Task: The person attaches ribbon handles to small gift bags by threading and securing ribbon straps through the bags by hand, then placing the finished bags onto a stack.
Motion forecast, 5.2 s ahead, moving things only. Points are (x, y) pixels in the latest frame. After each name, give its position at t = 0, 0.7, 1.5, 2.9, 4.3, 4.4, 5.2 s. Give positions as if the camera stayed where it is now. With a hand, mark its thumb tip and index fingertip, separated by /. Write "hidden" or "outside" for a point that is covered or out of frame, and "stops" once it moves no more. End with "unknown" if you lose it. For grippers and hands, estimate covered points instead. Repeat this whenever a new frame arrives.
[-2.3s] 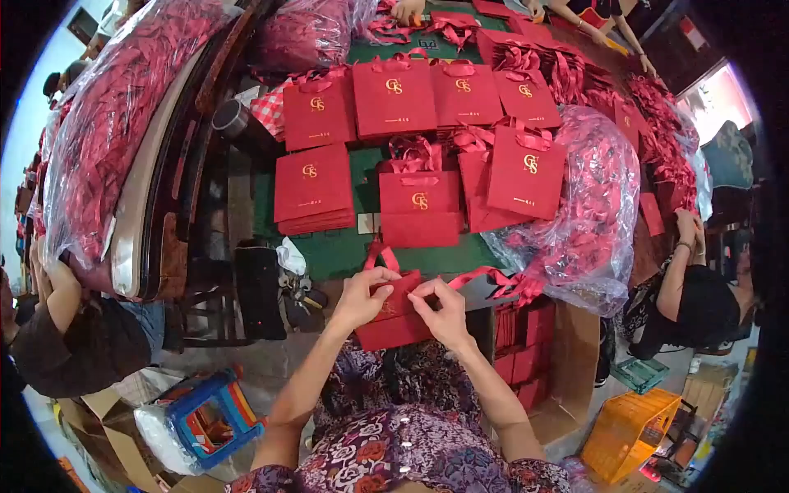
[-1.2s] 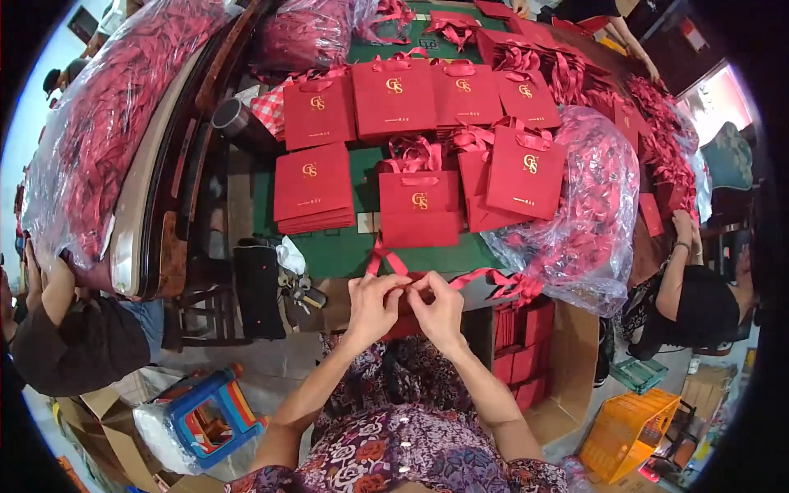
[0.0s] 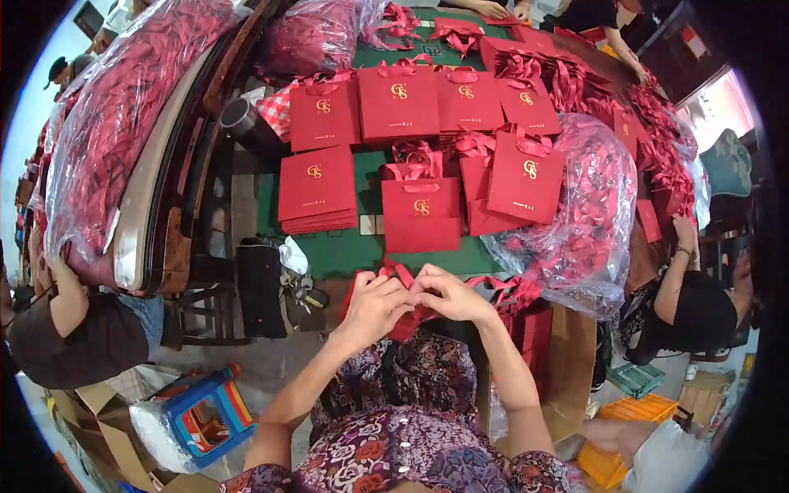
red gift bag with gold logo: (392, 311) (386, 306) (392, 302) (409, 310) (399, 315) stops
red ribbon strap: (466, 285) (403, 309) (417, 293) (422, 276) (399, 283) (400, 283) (407, 277)
left hand: (409, 308)/(415, 300) (393, 290)/(388, 286) (412, 310)/(406, 293) (389, 306)/(384, 287) (397, 305)/(386, 294) (397, 306)/(386, 295) (394, 295)/(385, 287)
right hand: (416, 301)/(414, 297) (432, 259)/(436, 256) (421, 272)/(425, 287) (410, 297)/(411, 289) (403, 304)/(406, 294) (407, 297)/(409, 288) (410, 253)/(410, 252)

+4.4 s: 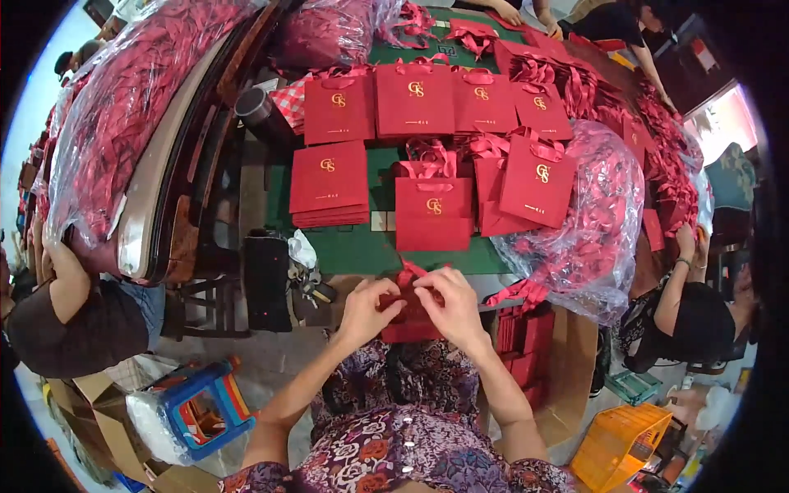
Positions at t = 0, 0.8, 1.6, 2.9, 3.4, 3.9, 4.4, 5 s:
red gift bag with gold logo: (409, 313) (412, 315) (408, 310) (412, 309) (399, 247) (433, 225) (432, 210) (432, 210)
red gift bag with gold logo: (328, 175) (328, 175) (328, 175) (328, 175) (328, 175) (328, 175) (327, 175) (358, 244)
red ribbon strap: (411, 281) (418, 275) (409, 265) (428, 258) (397, 193) hidden hidden hidden
left hand: (406, 304)/(396, 292) (403, 293)/(394, 285) (402, 270)/(392, 261) (396, 293)/(394, 269) (371, 247)/(364, 221) (408, 221)/(389, 197) (340, 221)/(340, 182) (354, 274)/(361, 262)
right hand: (417, 296)/(419, 287) (422, 252)/(421, 251) (428, 263)/(437, 261) (433, 242)/(430, 240) (490, 249)/(488, 239) (482, 301)/(486, 297) (426, 277)/(431, 275) (417, 249)/(423, 245)

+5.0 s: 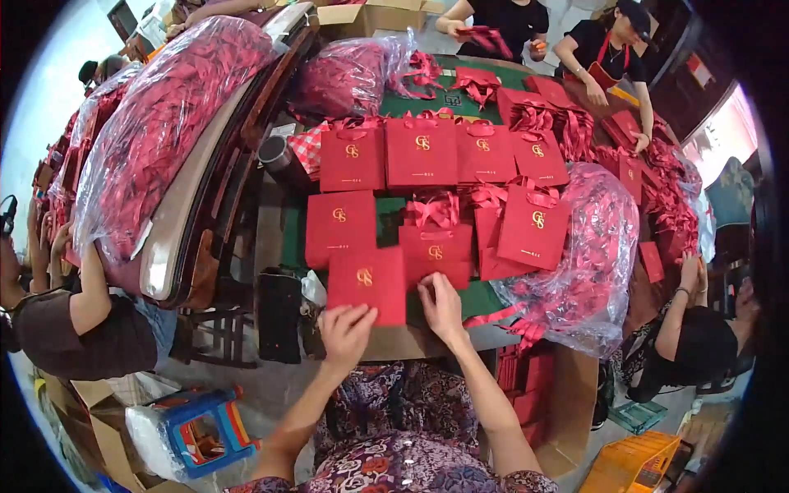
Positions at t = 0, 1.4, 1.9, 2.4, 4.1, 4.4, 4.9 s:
red gift bag with gold logo: (366, 286) (404, 332) (410, 334) (410, 335) (396, 340) (393, 333) (393, 333)
red ribbon strap: (486, 318) (483, 329) (486, 327) (484, 329) (429, 328) (420, 315) (422, 327)
left hand: (362, 314)/(369, 303) (407, 322)/(402, 306) (405, 320)/(412, 311) (405, 323)/(410, 313) (408, 318)/(399, 311) (413, 327)/(409, 311) (412, 350)/(414, 353)
right hand: (421, 292)/(426, 289) (420, 319)/(423, 316) (418, 320)/(426, 319) (413, 318)/(418, 320) (437, 335)/(435, 336) (425, 310)/(418, 307) (432, 312)/(441, 305)

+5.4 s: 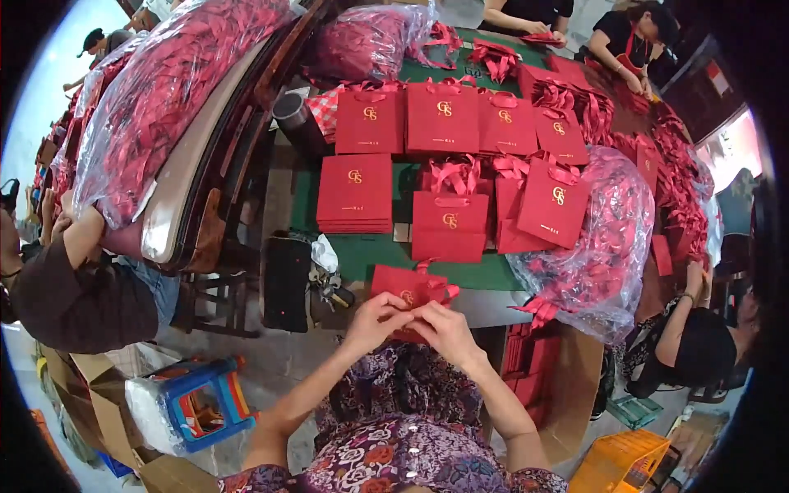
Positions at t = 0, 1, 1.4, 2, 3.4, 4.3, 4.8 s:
red gift bag with gold logo: (407, 301) (395, 314) (396, 317) (404, 318) (409, 327) (407, 333) (412, 328)
red ribbon strap: (441, 290) (441, 279) (429, 276) (425, 272) (418, 283) (409, 283) (411, 277)
left hand: (408, 317)/(404, 309) (390, 287)/(392, 282) (385, 286)/(386, 283) (400, 302)/(394, 291) (403, 299)/(396, 292) (400, 283)/(393, 284) (406, 280)/(401, 280)
right hand: (411, 328)/(411, 313) (404, 297)/(409, 294) (396, 298)/(403, 296) (415, 288)/(415, 284) (430, 265)/(438, 267) (416, 271)/(426, 269) (414, 275)/(417, 276)

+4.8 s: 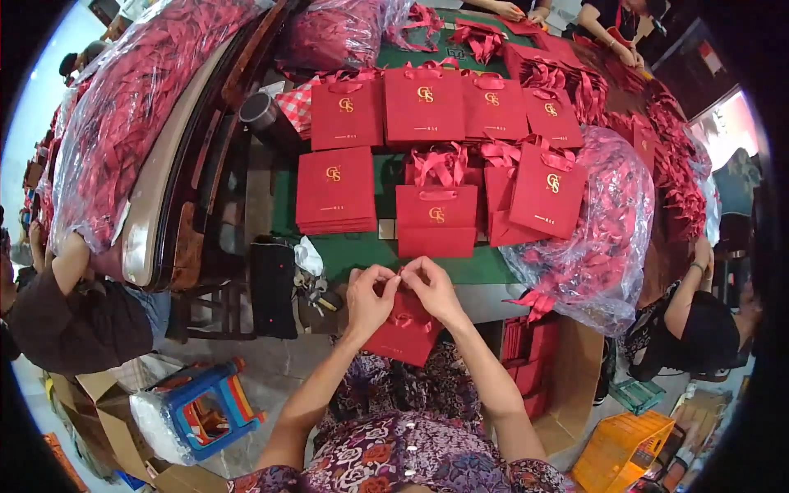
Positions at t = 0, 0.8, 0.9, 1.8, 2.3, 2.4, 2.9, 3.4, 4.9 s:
red gift bag with gold logo: (404, 328) (407, 322) (396, 327) (395, 301) (401, 307) (401, 307) (401, 307) (401, 307) (410, 309)
red ribbon strap: (401, 276) (430, 260) (431, 255) (407, 262) (409, 262) stops
red ribbon strap: hidden hidden hidden (528, 287) (487, 270) (485, 267) (491, 275) (489, 273) (469, 293)
left hand: (396, 279)/(390, 278) (405, 318)/(401, 276) (398, 323)/(388, 274) (417, 314)/(410, 290) (437, 306)/(433, 292) (434, 294)/(431, 282) (464, 286)/(473, 273) (499, 239)/(535, 208) (408, 292)/(410, 275)
right hand: (403, 273)/(406, 273) (436, 244)/(432, 243) (448, 235)/(443, 234) (515, 293)/(526, 283) (480, 274)/(479, 271) (479, 271)/(479, 267) (521, 285)/(569, 279) (514, 274)/(559, 266) (477, 281)/(486, 277)

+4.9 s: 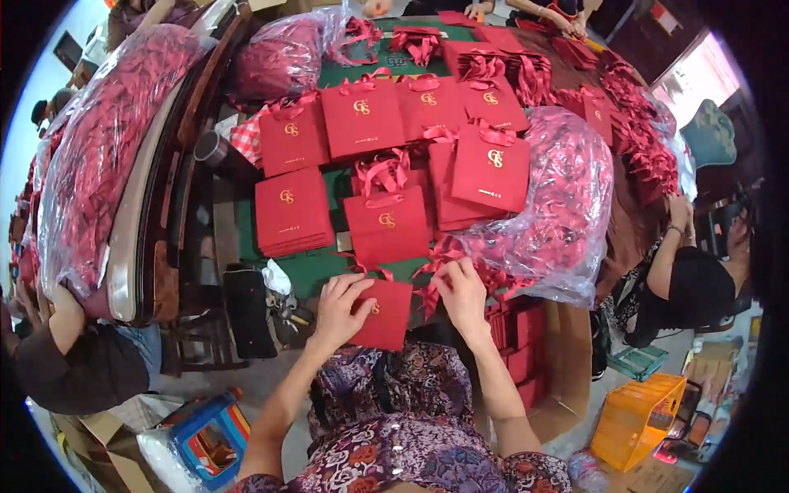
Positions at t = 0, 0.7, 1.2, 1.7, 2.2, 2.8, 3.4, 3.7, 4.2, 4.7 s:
red gift bag with gold logo: (376, 314) (379, 319) (370, 315) (372, 318) (376, 319) (377, 323) (375, 322) (370, 319) (356, 317) (373, 295)
red ribbon strap: (371, 270) (355, 267) (357, 269) (361, 271) (359, 272) (360, 274) (369, 280) (372, 277) (344, 273) (370, 255)
red ribbon strap: (432, 291) (419, 280) (419, 283) (421, 283) (423, 281) (420, 282) (399, 305) (406, 301) (403, 294) (400, 282)
left hand: (372, 299)/(370, 283) (383, 305)/(383, 283) (369, 288)/(371, 279) (369, 291)/(375, 285) (371, 291)/(378, 286) (378, 295)/(375, 290) (389, 312)/(386, 306) (394, 316)/(391, 310) (364, 292)/(356, 286) (398, 298)/(392, 277)
right hand: (439, 278)/(446, 272) (409, 297)/(412, 292) (383, 300)/(389, 297) (388, 300)/(396, 300) (389, 296)/(399, 299) (385, 300)/(394, 295) (396, 299)/(393, 296) (392, 298)/(393, 297) (419, 293)/(424, 287) (398, 266)/(407, 250)

